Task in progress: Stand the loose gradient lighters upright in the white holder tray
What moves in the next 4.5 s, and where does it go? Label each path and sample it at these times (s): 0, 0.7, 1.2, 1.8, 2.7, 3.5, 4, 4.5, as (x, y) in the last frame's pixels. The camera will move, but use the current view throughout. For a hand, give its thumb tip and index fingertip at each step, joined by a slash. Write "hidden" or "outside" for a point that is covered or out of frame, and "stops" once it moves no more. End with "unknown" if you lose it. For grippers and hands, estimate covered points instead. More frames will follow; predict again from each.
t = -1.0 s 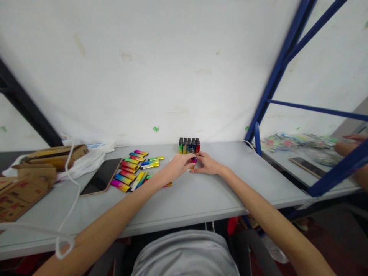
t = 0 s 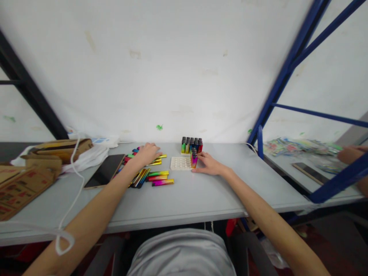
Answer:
green-yellow gradient lighter: (159, 156) (160, 145) (169, 151) (171, 154) (180, 151) (189, 156) stops
left hand: (161, 153)/(159, 151) (161, 148)/(161, 144) (177, 144)/(174, 149) (173, 147)/(172, 154) (182, 150)/(181, 148) (189, 157)/(190, 153) (169, 165)/(168, 165) (164, 174)/(162, 172)

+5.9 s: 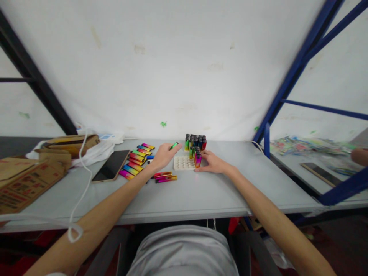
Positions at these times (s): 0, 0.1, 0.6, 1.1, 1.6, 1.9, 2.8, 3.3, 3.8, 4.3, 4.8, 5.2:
green-yellow gradient lighter: (173, 146) (173, 147) (174, 148) (174, 150) (178, 150) (182, 149) (191, 154) (190, 151) (193, 155) stops
left hand: (182, 145)/(171, 154) (181, 146)/(171, 155) (182, 146)/(173, 155) (180, 150)/(173, 157) (186, 150)/(182, 150) (190, 150)/(183, 149) (192, 155)/(193, 153) (191, 149)/(191, 146) (195, 156)/(195, 154) (193, 153)/(192, 152) (192, 154)/(190, 154) (187, 156)/(187, 157)

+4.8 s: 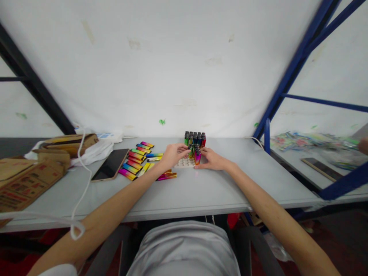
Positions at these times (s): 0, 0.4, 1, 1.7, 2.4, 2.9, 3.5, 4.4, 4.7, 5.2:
magenta-yellow gradient lighter: (167, 177) (167, 177) (168, 176) (165, 161) (156, 132) (176, 150) (177, 150) (192, 156) stops
red-yellow gradient lighter: (166, 172) (166, 172) (166, 172) (159, 170) stops
left hand: (191, 151)/(190, 151) (186, 153)/(186, 154) (162, 183)/(162, 172) (164, 162)/(163, 162) (160, 123)/(160, 128) (180, 140)/(176, 153) (180, 142)/(177, 152) (191, 154)/(193, 151) (192, 155)/(190, 152) (161, 143)/(161, 143)

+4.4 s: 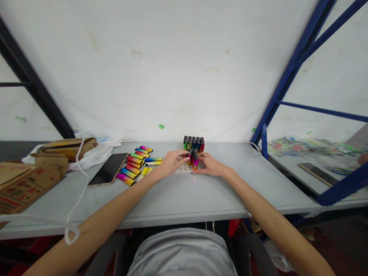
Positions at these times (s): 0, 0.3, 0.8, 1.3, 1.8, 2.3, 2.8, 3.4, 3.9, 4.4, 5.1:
magenta-yellow gradient lighter: (146, 149) (146, 149) (152, 146) (159, 144) (165, 141) (173, 149) (176, 156) (177, 158) (176, 157) (179, 158) (188, 161)
left hand: (190, 158)/(192, 156) (191, 160)/(189, 156) (161, 148)/(160, 148) unknown

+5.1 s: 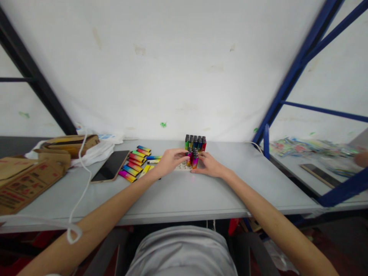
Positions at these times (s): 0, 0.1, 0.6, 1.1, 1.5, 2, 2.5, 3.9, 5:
blue-yellow gradient lighter: (144, 149) (144, 149) (144, 149) (145, 149) (146, 149) (164, 142) (174, 146) (176, 152) (189, 160)
left hand: (190, 158)/(191, 156) (191, 160)/(192, 157) (192, 161)/(191, 159) (166, 142)/(163, 147) (154, 150)/(147, 147) (169, 144)/(169, 135) (182, 146)/(179, 141) (179, 145)/(181, 152) (193, 164)/(189, 161)

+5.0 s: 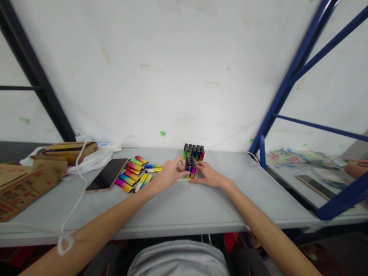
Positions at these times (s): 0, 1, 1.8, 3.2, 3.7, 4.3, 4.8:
blue-yellow gradient lighter: (153, 166) (156, 164) (175, 160) (175, 165) (171, 159) (178, 158) (185, 162)
left hand: (191, 173)/(188, 170) (152, 166)/(152, 164) (179, 151)/(183, 154) (181, 166)/(175, 172) (179, 157)/(175, 160) (184, 159)/(184, 159) (188, 161)/(188, 159)

